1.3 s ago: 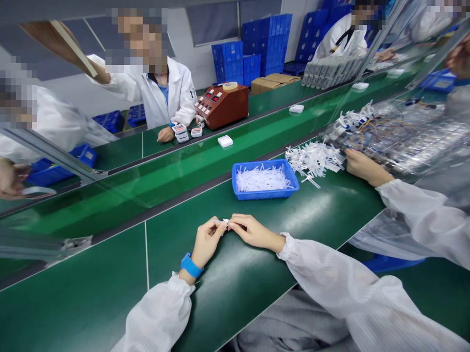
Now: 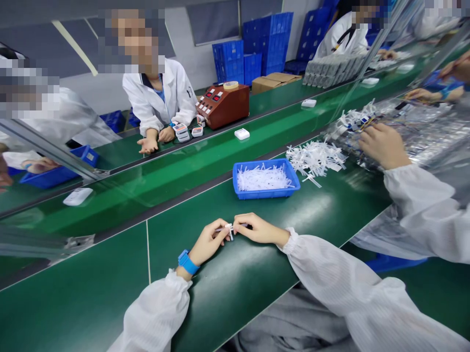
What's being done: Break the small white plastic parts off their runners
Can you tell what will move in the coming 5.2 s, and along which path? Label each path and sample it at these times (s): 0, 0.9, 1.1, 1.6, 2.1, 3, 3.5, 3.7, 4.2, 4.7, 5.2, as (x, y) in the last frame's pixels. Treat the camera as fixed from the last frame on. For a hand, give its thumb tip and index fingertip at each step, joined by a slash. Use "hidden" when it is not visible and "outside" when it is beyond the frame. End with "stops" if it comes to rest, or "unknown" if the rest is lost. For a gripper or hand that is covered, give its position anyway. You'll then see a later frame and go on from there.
small white plastic runner with parts: (230, 229) (231, 230) (231, 230) (231, 227) (229, 227) (229, 218) stops
left hand: (231, 228)/(232, 232) (232, 230)/(232, 238) (232, 230)/(231, 239) (232, 227)/(231, 236) (231, 226)/(230, 235) (228, 223)/(228, 217) (228, 223)/(228, 225) stops
right hand: (234, 228)/(236, 236) (234, 230)/(236, 239) (234, 230)/(237, 239) (233, 225)/(234, 235) (234, 227)/(232, 234) (234, 218)/(236, 224) (234, 225)/(233, 228) stops

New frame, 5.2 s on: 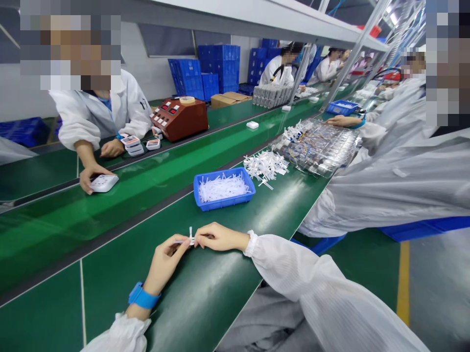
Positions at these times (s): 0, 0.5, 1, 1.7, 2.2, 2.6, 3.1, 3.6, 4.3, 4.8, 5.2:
small white plastic runner with parts: (192, 239) (191, 241) (191, 242) (191, 243) (191, 242) (190, 240) (189, 242) (188, 239) (261, 186) hidden hidden
left hand: (192, 242)/(193, 243) (192, 243)/(193, 245) (190, 243)/(193, 246) (191, 244)/(193, 248) (191, 243)/(194, 246) (187, 241)/(193, 243) (185, 239)/(190, 235) (183, 238)/(188, 240) (186, 240)/(192, 242) stops
right hand: (198, 242)/(196, 249) (198, 242)/(196, 249) (196, 241)/(200, 251) (197, 244)/(198, 253) (194, 242)/(198, 251) (194, 237)/(201, 247) (194, 241)/(199, 241) (198, 238)/(203, 241) (269, 190)/(266, 194) (278, 169)/(273, 170) (276, 169)/(272, 170)

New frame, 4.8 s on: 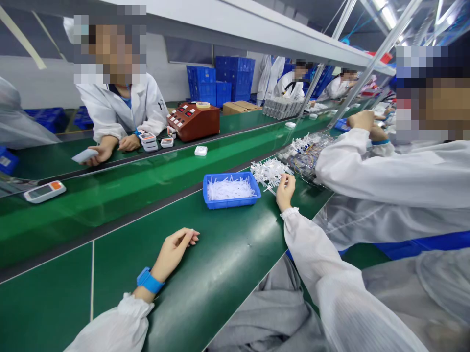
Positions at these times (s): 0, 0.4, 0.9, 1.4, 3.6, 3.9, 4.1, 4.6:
right hand: (285, 176)/(280, 177) (284, 176)/(279, 177) (276, 171)/(278, 170) (282, 175)/(278, 174) unknown

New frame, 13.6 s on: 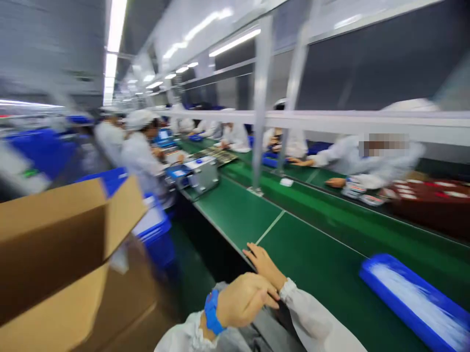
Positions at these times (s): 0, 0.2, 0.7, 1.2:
left hand: (263, 297)/(280, 315) outside unknown
right hand: (248, 273)/(244, 253) (241, 263)/(229, 255) (237, 264)/(230, 255) (159, 244)/(141, 238)

